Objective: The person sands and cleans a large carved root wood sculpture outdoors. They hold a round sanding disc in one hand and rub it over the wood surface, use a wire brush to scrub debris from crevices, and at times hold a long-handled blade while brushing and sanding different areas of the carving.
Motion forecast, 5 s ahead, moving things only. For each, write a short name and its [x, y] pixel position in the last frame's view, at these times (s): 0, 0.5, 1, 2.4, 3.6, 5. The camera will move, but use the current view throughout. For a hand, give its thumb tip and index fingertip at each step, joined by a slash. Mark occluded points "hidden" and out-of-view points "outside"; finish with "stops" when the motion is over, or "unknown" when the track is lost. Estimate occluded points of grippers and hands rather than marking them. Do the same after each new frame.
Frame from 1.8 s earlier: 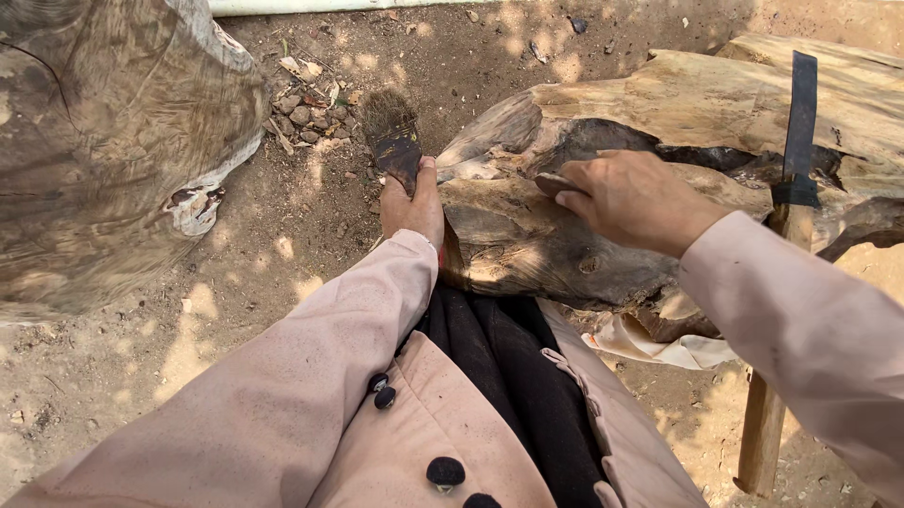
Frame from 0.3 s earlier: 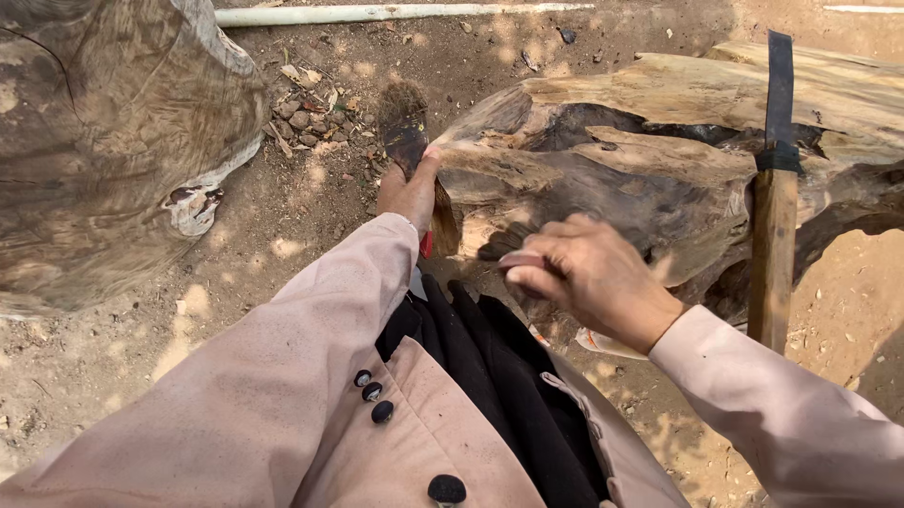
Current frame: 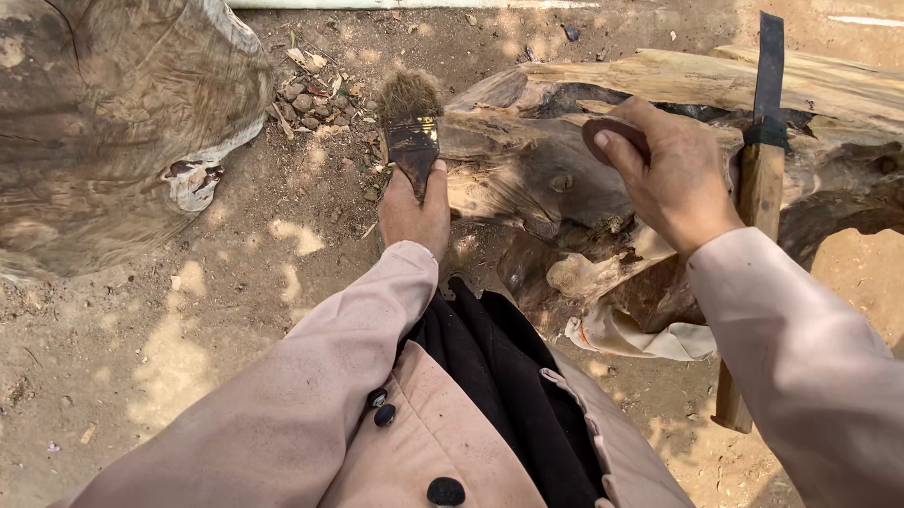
brush with red-tipped handle: [415, 152] [449, 167] [443, 132] [451, 123] [452, 119] [429, 192]
round maroon sanding disc: [614, 138] [567, 167] [524, 174] [526, 164] [545, 200] [476, 233]
left hand: [437, 167]/[430, 167] [466, 186]/[445, 172] [457, 155]/[431, 132] [468, 144]/[447, 144] [467, 142]/[446, 138] [456, 183]/[474, 203]
right hand: [582, 153]/[584, 141] [530, 202]/[549, 163] [509, 193]/[529, 162] [494, 186]/[522, 168] [529, 215]/[546, 184] [484, 203]/[496, 232]

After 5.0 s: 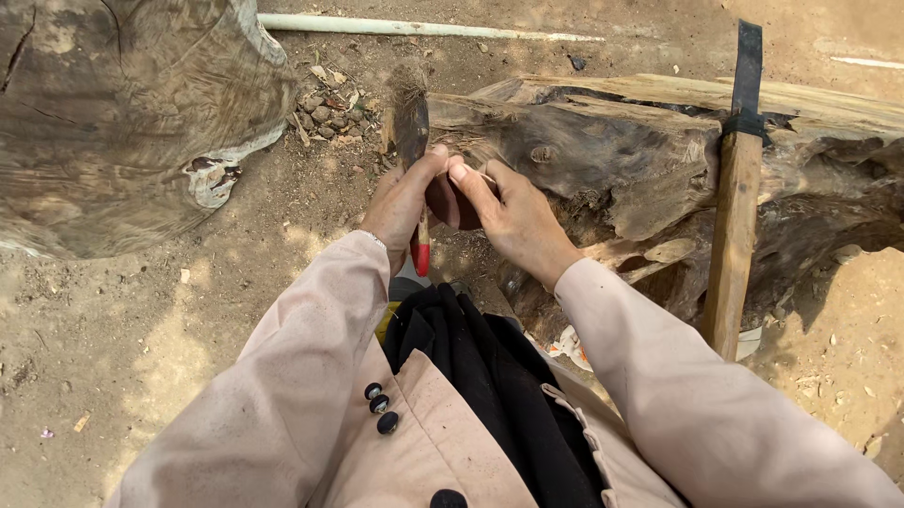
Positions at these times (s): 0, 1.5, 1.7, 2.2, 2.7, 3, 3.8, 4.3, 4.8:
brush with red-tipped handle: [414, 158] [719, 155] [633, 170] [498, 232] [584, 212] [529, 246] [491, 183] [477, 161] [474, 141]
round maroon sanding disc: [456, 199] [444, 186] [415, 148] [391, 111] [387, 111] [383, 106] [376, 107] [358, 100] [354, 92]
left hand: [439, 149]/[458, 173] [449, 167]/[452, 144] [418, 128]/[418, 110] [384, 85]/[384, 76] [378, 88]/[380, 80] [376, 83]/[376, 75] [364, 84]/[367, 76] [348, 77]/[351, 70] [341, 71]/[341, 64]
right hand: [461, 163]/[476, 199] [734, 140]/[724, 153] [643, 169]/[641, 176] [535, 217]/[538, 222] [589, 216]/[583, 225] [562, 217]/[553, 233] [517, 163]/[508, 180] [480, 155]/[490, 160] [453, 153]/[447, 163]

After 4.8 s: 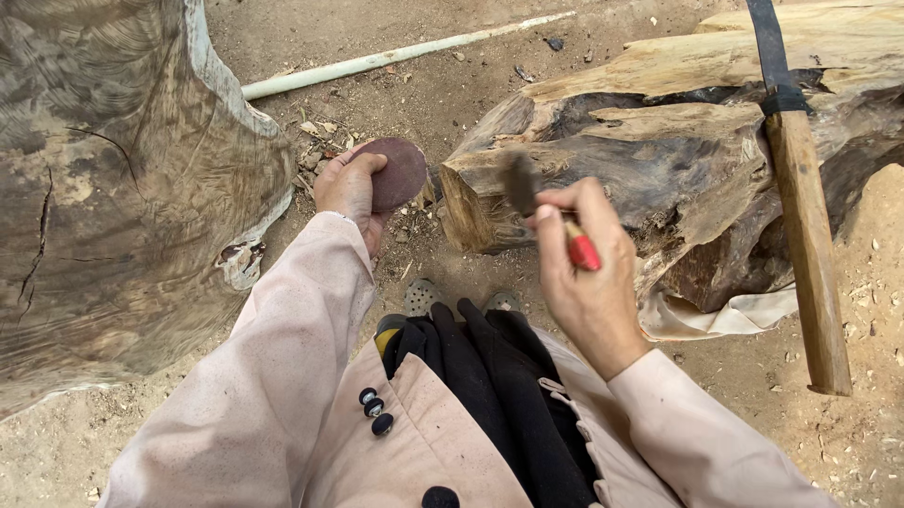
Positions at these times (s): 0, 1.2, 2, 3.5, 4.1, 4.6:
brush with red-tipped handle: [544, 207] [571, 222] [466, 191] [514, 63] [589, 76] [585, 91]
round maroon sanding disc: [390, 172] [385, 182] [366, 181] [366, 158] [436, 145] [437, 149]
left hand: [376, 159]/[369, 148] [375, 168]/[368, 155] [350, 167]/[344, 158] [349, 146]/[344, 144] [421, 128]/[415, 130] [424, 130]/[420, 130]
right hand: [527, 224]/[521, 234] [580, 202]/[555, 209] [496, 170]/[499, 181] [496, 60]/[520, 88] [561, 57]/[582, 82] [544, 72]/[569, 83]

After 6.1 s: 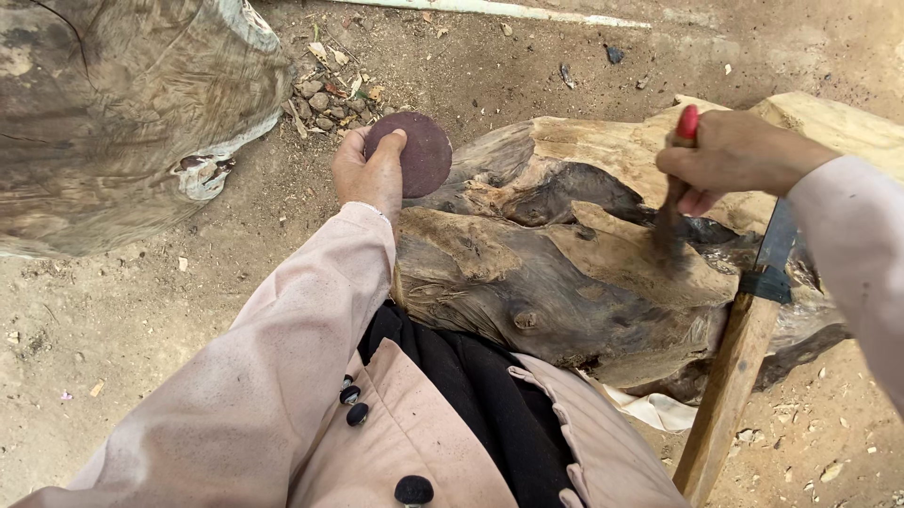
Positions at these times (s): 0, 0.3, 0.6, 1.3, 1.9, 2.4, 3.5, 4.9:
brush with red-tipped handle: [677, 195] [677, 181] [617, 155] [614, 216] [636, 323] [496, 396] [598, 412] [397, 406]
round maroon sanding disc: [408, 154] [407, 154] [414, 163] [368, 198] [356, 189] [328, 179] [338, 349] [448, 369]
left hand: [398, 133]/[396, 130] [394, 134]/[392, 132] [401, 142]/[399, 139] [356, 180]/[356, 175] [338, 181]/[331, 169] [307, 169]/[319, 171] [344, 369]/[345, 343] [445, 397]/[446, 370]
right hand: [672, 151]/[689, 177] [680, 155]/[686, 183] [652, 137]/[655, 168] [633, 197]/[646, 230] [642, 307]/[625, 327] [502, 390]/[497, 409] [581, 413]/[575, 417] [562, 490]/[574, 456]

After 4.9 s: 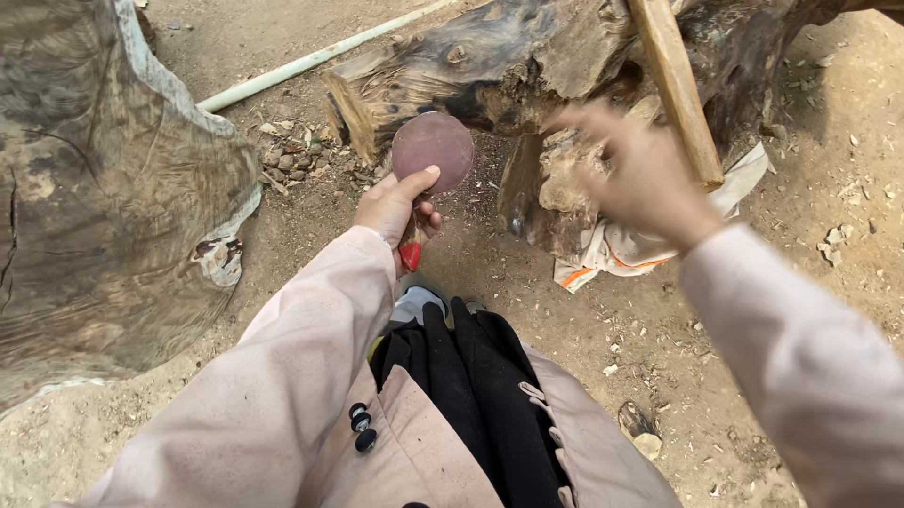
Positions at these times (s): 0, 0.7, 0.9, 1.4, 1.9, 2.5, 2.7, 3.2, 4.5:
brush with red-tipped handle: [414, 219] [418, 241] [428, 231] [410, 230] [419, 213] [413, 199] [415, 196] [388, 187] [393, 179]
round maroon sanding disc: [432, 152] [446, 168] [463, 163] [442, 171] [461, 158] [450, 157] [453, 153] [420, 143] [430, 122]
long wooden-handled blade: [660, 35] [654, 206] [650, 233] [601, 271] [608, 284] [611, 285] [621, 283] [662, 258] [608, 284]
left hand: [441, 170]/[439, 170] [451, 182]/[447, 180] [463, 182]/[459, 180] [445, 189]/[441, 187] [459, 179]/[455, 175] [453, 173]/[449, 170] [454, 172]/[450, 170] [424, 160]/[421, 157] [428, 147]/[423, 137]
right hand: [574, 164]/[561, 125] [629, 124]/[636, 135] [614, 168]/[630, 151] [589, 186]/[561, 210] [584, 179]/[560, 204] [577, 186]/[573, 188] [587, 176]/[580, 178] [609, 152]/[595, 169] [587, 200]/[579, 193]

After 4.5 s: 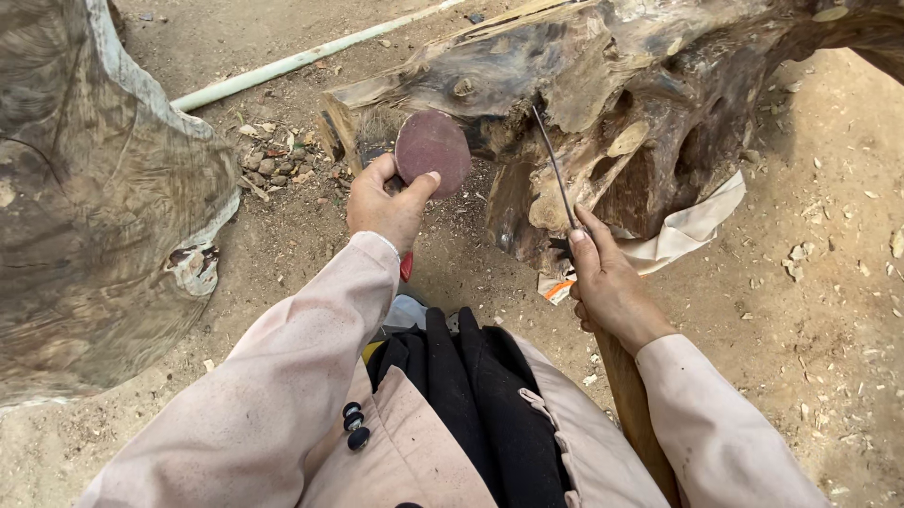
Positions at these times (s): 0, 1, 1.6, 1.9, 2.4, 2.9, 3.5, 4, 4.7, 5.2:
brush with red-tipped handle: [393, 209] [360, 234] [396, 221] [427, 224] [397, 199] [373, 183] [372, 178] [360, 182] [337, 173] [364, 176]
round maroon sanding disc: [432, 152] [399, 197] [434, 188] [466, 201] [439, 167] [415, 156] [413, 155] [402, 158] [377, 149] [408, 152]
long wooden-handled blade: [605, 317] [605, 333] [620, 321] [606, 322] [577, 324] [559, 329] [569, 321] [600, 326] [581, 315] [560, 326]
left hand: [430, 178]/[424, 166] [403, 219]/[397, 205] [436, 212]/[431, 200] [465, 222]/[461, 210] [438, 187]/[433, 175] [411, 178]/[408, 165] [413, 175]/[408, 160] [404, 177]/[399, 164] [377, 169]/[372, 158] [402, 174]/[395, 160]
right hand: [587, 236]/[577, 224] [566, 241]/[569, 217] [575, 220]/[553, 242] [573, 226]/[557, 243] [572, 226]/[547, 252] [556, 241]/[546, 242] [562, 227]/[547, 229] [574, 227]/[576, 213] [567, 230]/[572, 215] [575, 232]/[554, 239]

